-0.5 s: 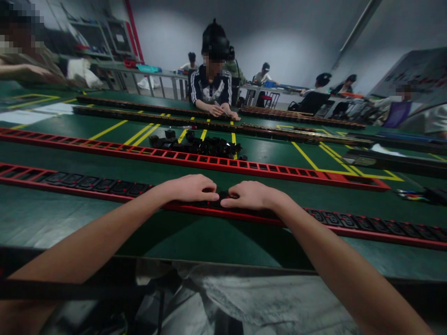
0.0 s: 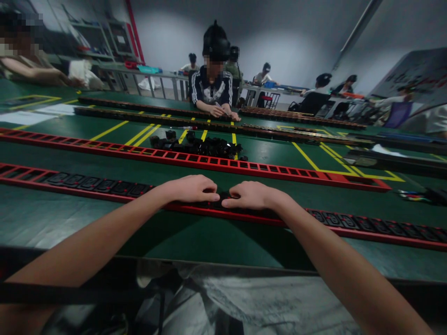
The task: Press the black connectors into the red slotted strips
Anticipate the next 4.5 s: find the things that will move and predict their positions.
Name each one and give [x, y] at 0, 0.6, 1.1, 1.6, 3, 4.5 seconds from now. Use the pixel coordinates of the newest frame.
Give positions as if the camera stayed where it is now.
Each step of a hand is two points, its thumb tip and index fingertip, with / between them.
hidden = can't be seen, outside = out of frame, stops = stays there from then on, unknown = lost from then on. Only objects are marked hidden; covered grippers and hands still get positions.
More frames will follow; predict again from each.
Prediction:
red slotted strip with black connectors: [221, 203] [221, 203] [219, 203] [219, 203] [220, 202] [230, 208]
right hand: [220, 205]/[236, 206] [220, 205]/[237, 206] [219, 204]/[236, 206] [220, 204]/[236, 206] [220, 204]/[237, 206] [239, 227]/[241, 207]

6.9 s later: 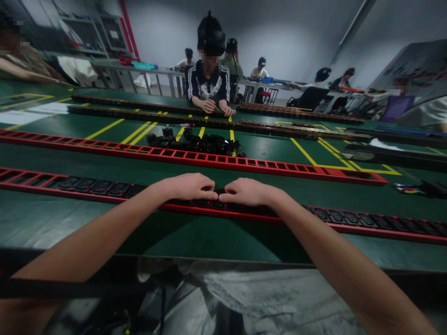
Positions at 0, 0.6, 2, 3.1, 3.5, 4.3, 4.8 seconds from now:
red slotted strip with black connectors: [226, 205] [226, 205] [225, 205] [224, 204] [236, 205] [234, 206] [233, 207]
right hand: [217, 198]/[231, 202] [217, 203]/[233, 202] [217, 204]/[233, 202] [215, 217]/[219, 198] [244, 225]/[244, 202] [228, 206]/[240, 202] [223, 203]/[239, 203]

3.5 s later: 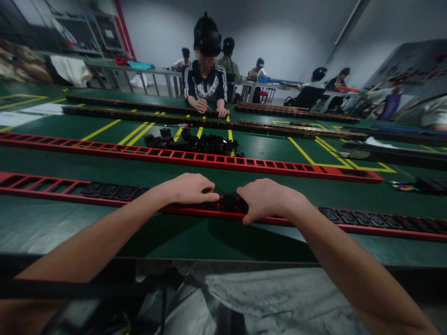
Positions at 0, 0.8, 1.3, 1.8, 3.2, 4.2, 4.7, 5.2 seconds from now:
right hand: [244, 225]/[243, 203] [227, 207]/[240, 203] [223, 204]/[239, 203] stops

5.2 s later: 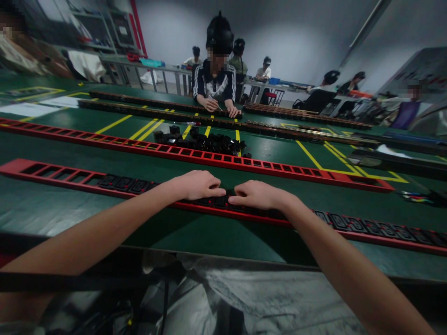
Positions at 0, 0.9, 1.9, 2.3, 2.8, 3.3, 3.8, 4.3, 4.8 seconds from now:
left hand: [225, 193]/[210, 193] [225, 196]/[209, 196] [219, 203]/[210, 195] [223, 196]/[210, 196] stops

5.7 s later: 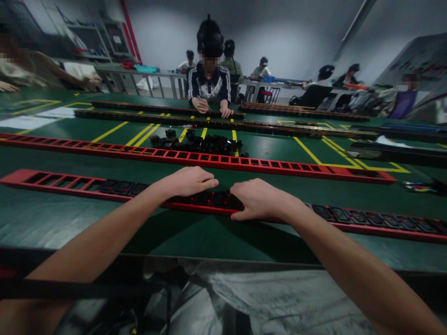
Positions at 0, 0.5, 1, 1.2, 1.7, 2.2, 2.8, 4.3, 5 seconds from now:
red slotted strip with black connectors: [239, 203] [244, 189] [242, 189] [241, 189] [241, 189] stops
left hand: [218, 183]/[204, 189] [210, 174]/[203, 179] [211, 174]/[204, 179] [212, 176]/[207, 180] [211, 184]/[214, 177] [203, 192]/[205, 179] [218, 193]/[216, 178] stops
right hand: [233, 216]/[237, 201] [243, 201]/[247, 188] [233, 198]/[233, 186] [234, 181]/[234, 187] [234, 182]/[233, 186] [232, 184]/[235, 188] [237, 183]/[245, 188] stops

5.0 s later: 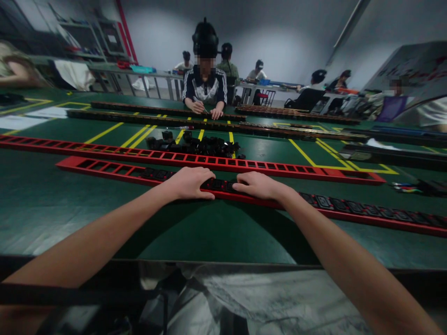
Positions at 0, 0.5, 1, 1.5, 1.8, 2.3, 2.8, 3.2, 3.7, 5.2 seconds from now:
red slotted strip with black connectors: [242, 190] [242, 189] [242, 190] [243, 190] [241, 190] [250, 192] [247, 191] [249, 190] stops
left hand: [214, 196]/[214, 180] [215, 188]/[213, 181] [212, 189]/[211, 180] [208, 188]/[208, 181] [196, 193]/[197, 179] [210, 192]/[207, 179] [210, 193]/[210, 179] [211, 193]/[209, 180] [210, 187]/[211, 177] [212, 187]/[212, 179]

